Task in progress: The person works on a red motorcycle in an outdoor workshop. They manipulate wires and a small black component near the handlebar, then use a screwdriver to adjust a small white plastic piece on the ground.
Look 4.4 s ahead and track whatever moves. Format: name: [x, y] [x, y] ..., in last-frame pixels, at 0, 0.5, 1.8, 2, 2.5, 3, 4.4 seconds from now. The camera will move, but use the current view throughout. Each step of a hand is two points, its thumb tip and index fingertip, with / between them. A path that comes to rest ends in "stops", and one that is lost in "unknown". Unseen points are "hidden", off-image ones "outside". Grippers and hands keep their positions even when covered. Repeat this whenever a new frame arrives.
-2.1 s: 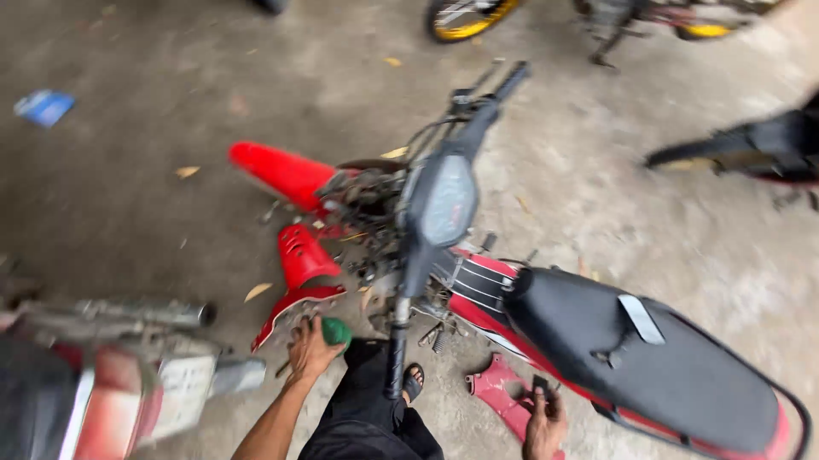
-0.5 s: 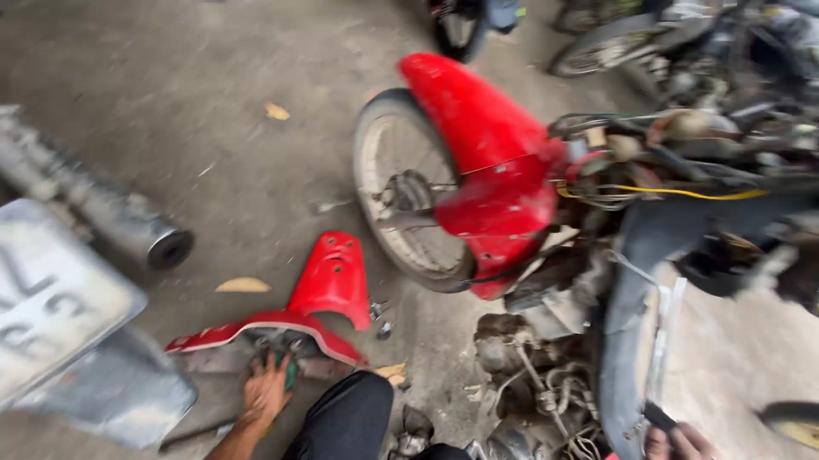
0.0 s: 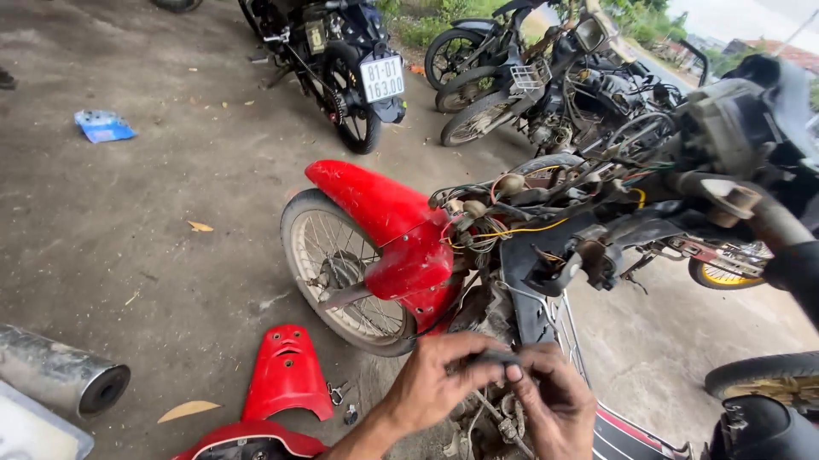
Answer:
small dark sandpaper piece: [496, 359] [481, 255] [594, 268] [579, 263] [598, 270] [599, 277] [572, 261]
black handlebar switch housing: [552, 273] [539, 221] [610, 272] [598, 272] [594, 264] [597, 280] [589, 280]
left hand: [498, 376]/[503, 346] [488, 257]/[493, 247] [605, 276]/[602, 256] [589, 263]/[577, 236] [613, 263]/[596, 251] [629, 263]/[612, 254] [593, 257]/[591, 245]
right hand: [511, 374]/[509, 370] [534, 260]/[539, 245] [612, 291]/[619, 261] [602, 288]/[615, 257] [586, 279]/[597, 253] [591, 276]/[605, 260] [579, 281]/[596, 264]

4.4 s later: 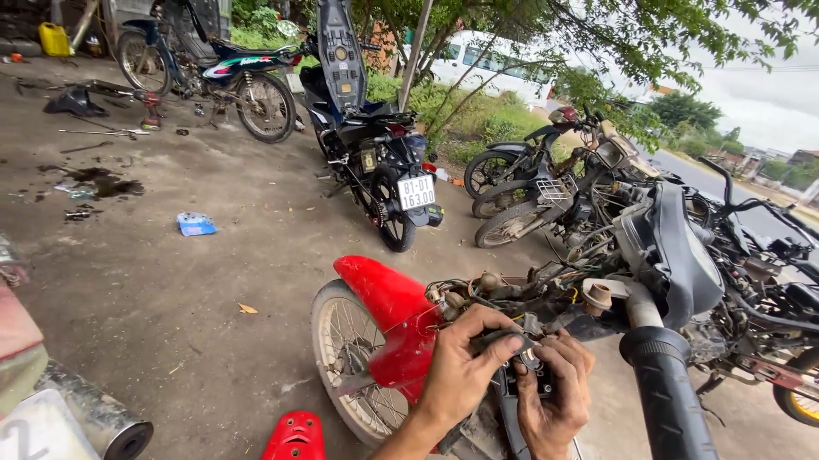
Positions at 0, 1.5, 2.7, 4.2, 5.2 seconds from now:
small dark sandpaper piece: [502, 341] [501, 342] [514, 334] [497, 348] [518, 335]
left hand: [519, 339]/[517, 329] [532, 340]/[525, 334] [535, 344]/[533, 329] [517, 341]/[512, 334] [533, 331]/[527, 322]

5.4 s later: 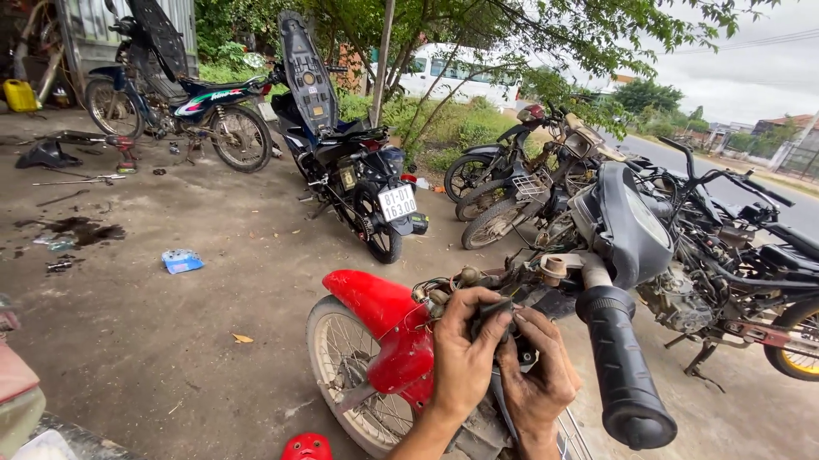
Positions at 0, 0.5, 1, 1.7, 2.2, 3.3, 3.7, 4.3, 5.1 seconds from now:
small dark sandpaper piece: [494, 312] [499, 323] [475, 314] [493, 318] [495, 329] [495, 328] [495, 320] [500, 330] [504, 335]
left hand: [507, 315]/[500, 303] [487, 316]/[494, 307] [465, 311]/[474, 300] [487, 321]/[491, 301] [495, 319]/[484, 303] [502, 316]/[497, 320] [502, 311]/[501, 315] [512, 315]/[508, 315] [507, 330]/[502, 316]
right hand: [505, 332]/[516, 324] [511, 338]/[526, 327] [509, 336]/[524, 327] [502, 333]/[516, 318] [503, 338]/[515, 323] [507, 346]/[542, 353] [509, 351]/[549, 361] [510, 347]/[553, 356] [512, 357]/[555, 336]

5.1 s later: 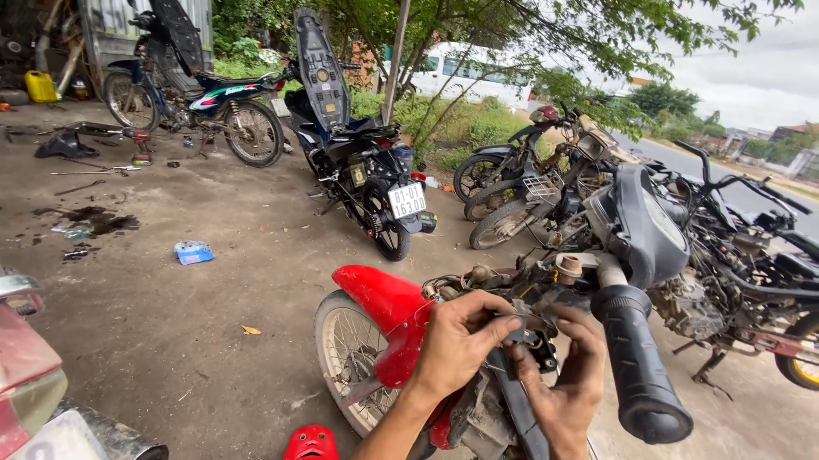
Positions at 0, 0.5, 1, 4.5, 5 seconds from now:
small dark sandpaper piece: [514, 330] [512, 351] hidden hidden hidden
black handlebar switch housing: [541, 350] [522, 351] [535, 356] [499, 369] hidden
left hand: [518, 325]/[513, 311] [520, 341]/[512, 334] [496, 374]/[502, 354] [517, 368]/[511, 361] [511, 355]/[499, 343]
right hand: [521, 352]/[566, 333] [511, 371]/[479, 330] [521, 363]/[480, 326] [485, 367]/[460, 342] unknown

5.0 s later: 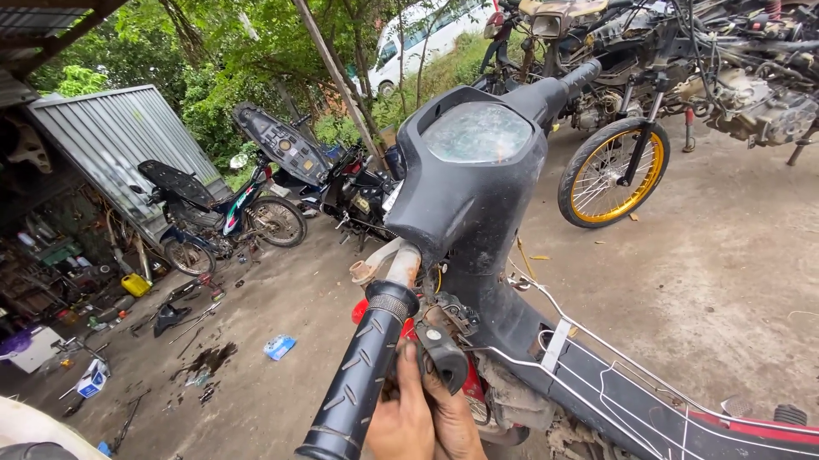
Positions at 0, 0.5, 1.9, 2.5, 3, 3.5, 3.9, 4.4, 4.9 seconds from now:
black handlebar switch housing: hidden hidden [436, 358] [430, 354] [430, 355] [433, 353] [435, 352] [452, 352] [448, 352]
left hand: [412, 356]/[400, 350] [413, 357]/[400, 349] [406, 361]/[394, 357] [414, 373]/[421, 379] [409, 363]/[405, 360] [411, 363]/[400, 358] [394, 363]/[393, 336] [349, 418]/[366, 370] [403, 378]/[368, 365]

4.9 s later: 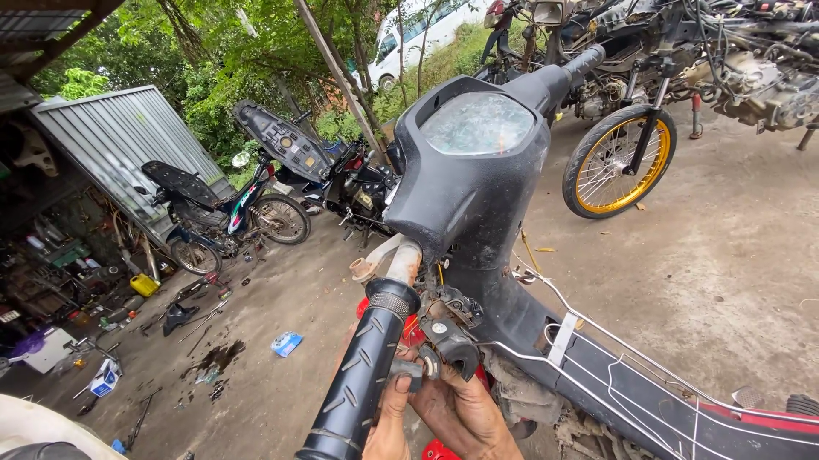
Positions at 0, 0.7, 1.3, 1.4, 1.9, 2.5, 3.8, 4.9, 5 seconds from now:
small dark sandpaper piece: [406, 374] [410, 369] [426, 371] [421, 374] [416, 376] [404, 367] hidden hidden hidden
black handlebar switch housing: [450, 346] [451, 347] [455, 350] [453, 350] [443, 349] [439, 351] [426, 359] [436, 345] [438, 343]
left hand: [405, 372]/[371, 360] [415, 366]/[411, 361] [424, 372]/[414, 359] [419, 369]/[409, 356] [417, 368]/[405, 367] [414, 362]/[395, 358] [397, 350]/[371, 347] [415, 355]/[404, 350] [423, 358]/[417, 361]
right hand: [429, 360]/[411, 351] [436, 360]/[411, 354] [439, 364]/[418, 351] [437, 366]/[421, 348] [432, 364]/[418, 348] [427, 367]/[421, 346] [421, 373]/[416, 351] [426, 361]/[420, 341] [429, 357]/[424, 340]

